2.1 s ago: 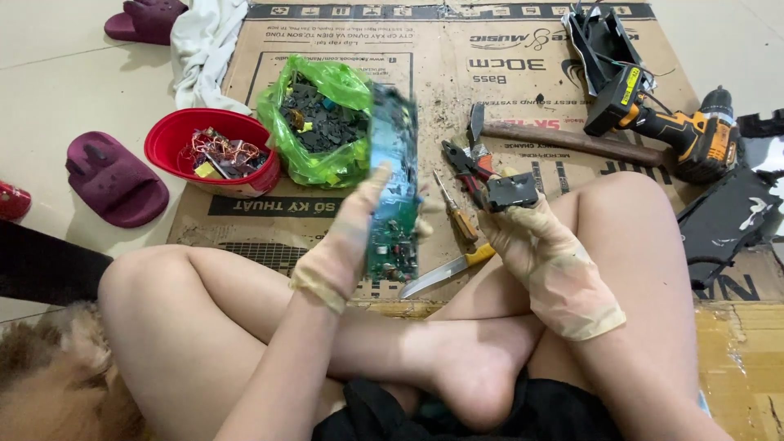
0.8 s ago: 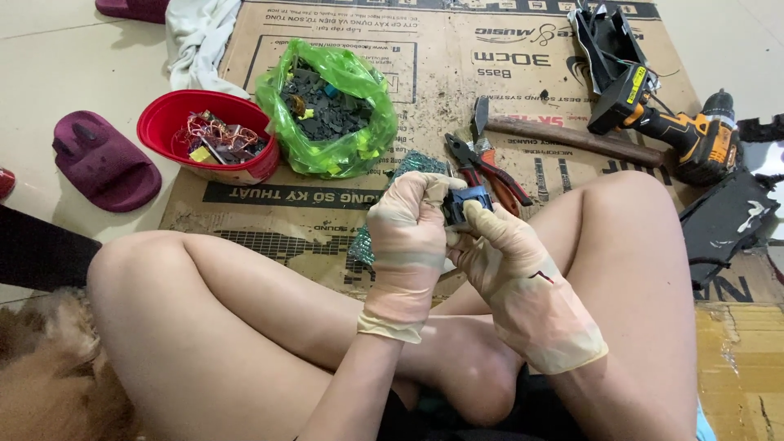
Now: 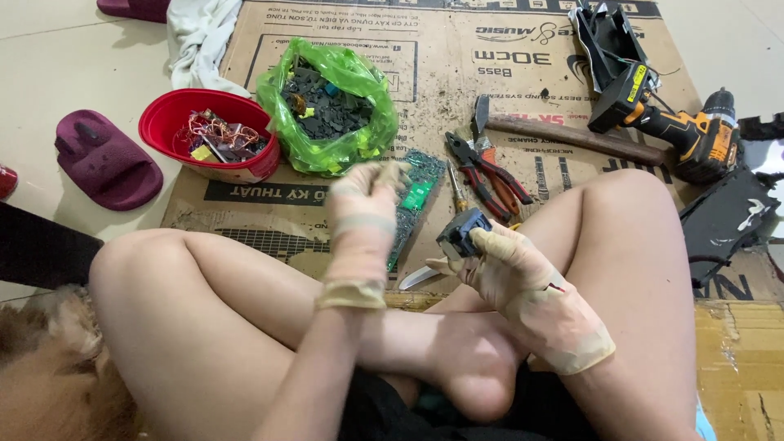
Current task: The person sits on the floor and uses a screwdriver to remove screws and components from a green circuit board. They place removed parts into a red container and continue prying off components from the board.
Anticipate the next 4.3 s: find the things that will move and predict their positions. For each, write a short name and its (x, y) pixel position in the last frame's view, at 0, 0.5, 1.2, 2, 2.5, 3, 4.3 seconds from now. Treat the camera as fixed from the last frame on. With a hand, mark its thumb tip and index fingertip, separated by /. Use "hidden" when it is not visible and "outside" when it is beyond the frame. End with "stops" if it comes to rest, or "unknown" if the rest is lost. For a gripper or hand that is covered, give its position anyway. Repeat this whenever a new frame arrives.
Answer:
small black box-shaped component: (466, 233) (496, 211) (490, 230) (489, 207) (464, 217) (418, 232) (431, 242)
left hand: (391, 162)/(400, 166) (456, 164)/(452, 156) (483, 211)/(494, 214) (469, 186)/(461, 168) (421, 211)/(445, 215) (396, 211)/(427, 221) (450, 240)/(430, 229)
right hand: (465, 230)/(465, 228) (519, 201)/(491, 205) (502, 221)/(483, 217) (468, 217)/(478, 202) (432, 237)/(469, 209) (430, 246)/(452, 206) (444, 251)/(453, 217)

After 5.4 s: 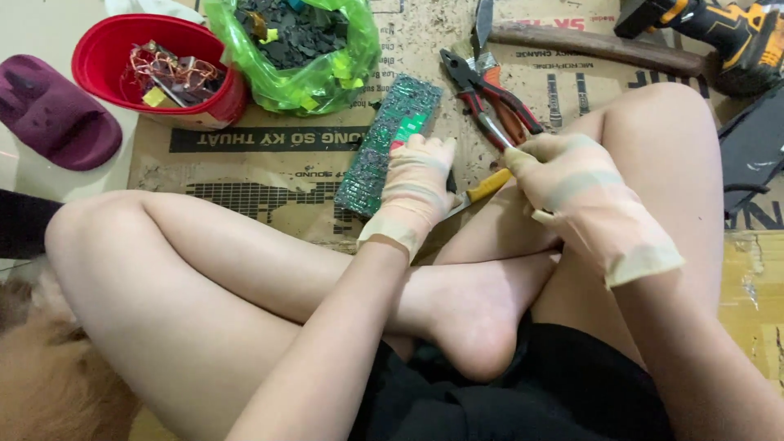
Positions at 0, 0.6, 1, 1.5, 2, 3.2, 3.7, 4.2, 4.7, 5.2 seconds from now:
green circuit board: (387, 143) (353, 124) (344, 124) stops
small black box-shaped component: (450, 181) (388, 158) (396, 168) (396, 172) (411, 168) (413, 170) (412, 177) (407, 171) stops
screwdriver with yellowish handle: (510, 149) (503, 170) (477, 154) (449, 188) (457, 181) (447, 156) (412, 170) (432, 176) (435, 178) (452, 172)
left hand: (455, 197)/(446, 162) (388, 177)/(380, 147) (400, 188)/(386, 154) (400, 196)/(395, 152) (429, 184)/(394, 167) (404, 186)/(409, 162) (405, 188)/(412, 166) (415, 186)/(405, 160) (402, 161)/(407, 151) (326, 43)/(326, 36)
right hand: (518, 156)/(517, 154) (493, 183)/(493, 166) (471, 162)/(475, 169) (452, 196)/(444, 191) (467, 201)/(460, 192) (452, 177)/(469, 187) (456, 198)/(457, 203) (446, 191)/(438, 179) (453, 193)/(442, 187) (453, 189)/(446, 182)

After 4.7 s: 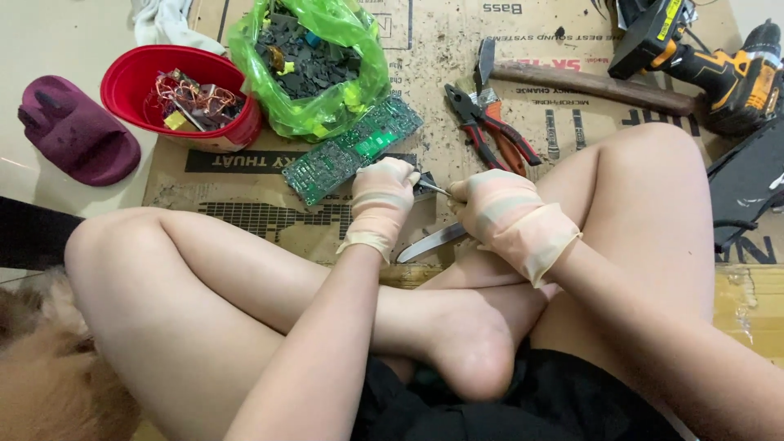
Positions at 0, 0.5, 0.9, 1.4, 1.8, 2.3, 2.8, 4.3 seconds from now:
screwdriver with yellowish handle: (450, 194) (450, 191) (478, 183) (459, 197) (452, 198) (447, 194) (445, 190) (451, 192)
left hand: (413, 178)/(418, 168) (350, 69)/(350, 63) (386, 144)/(363, 113) (419, 205)/(413, 177) (417, 206)/(417, 181) (414, 207)/(418, 181) (428, 184)/(431, 161) (385, 120)/(385, 117)
right hand: (462, 209)/(452, 203) (462, 206)/(455, 199) (477, 199)/(473, 190) (479, 226)/(465, 209) (459, 221)/(466, 215) (454, 213)/(467, 214) (462, 218)/(466, 211) (470, 215)/(468, 209)

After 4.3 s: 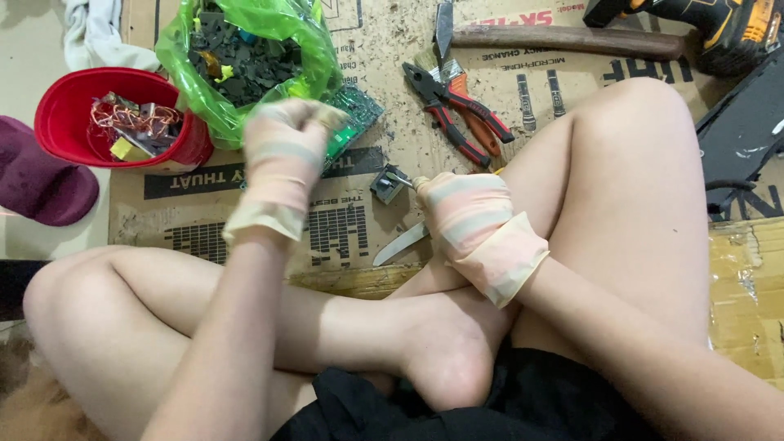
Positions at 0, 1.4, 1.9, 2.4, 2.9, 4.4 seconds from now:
screwdriver with yellowish handle: (415, 185) (428, 189) (429, 186) (428, 183) (427, 189) (429, 169)
left hand: (334, 117)/(335, 113) (383, 196)/(379, 170) (389, 189)/(380, 170) (390, 190)/(381, 170) (386, 195)/(380, 173) (406, 215)/(394, 177)
right hand: (439, 207)/(436, 201) (448, 220)/(443, 210) (452, 219)/(441, 205) (450, 212)/(439, 199) (444, 213)/(428, 196) (443, 185)/(433, 177)

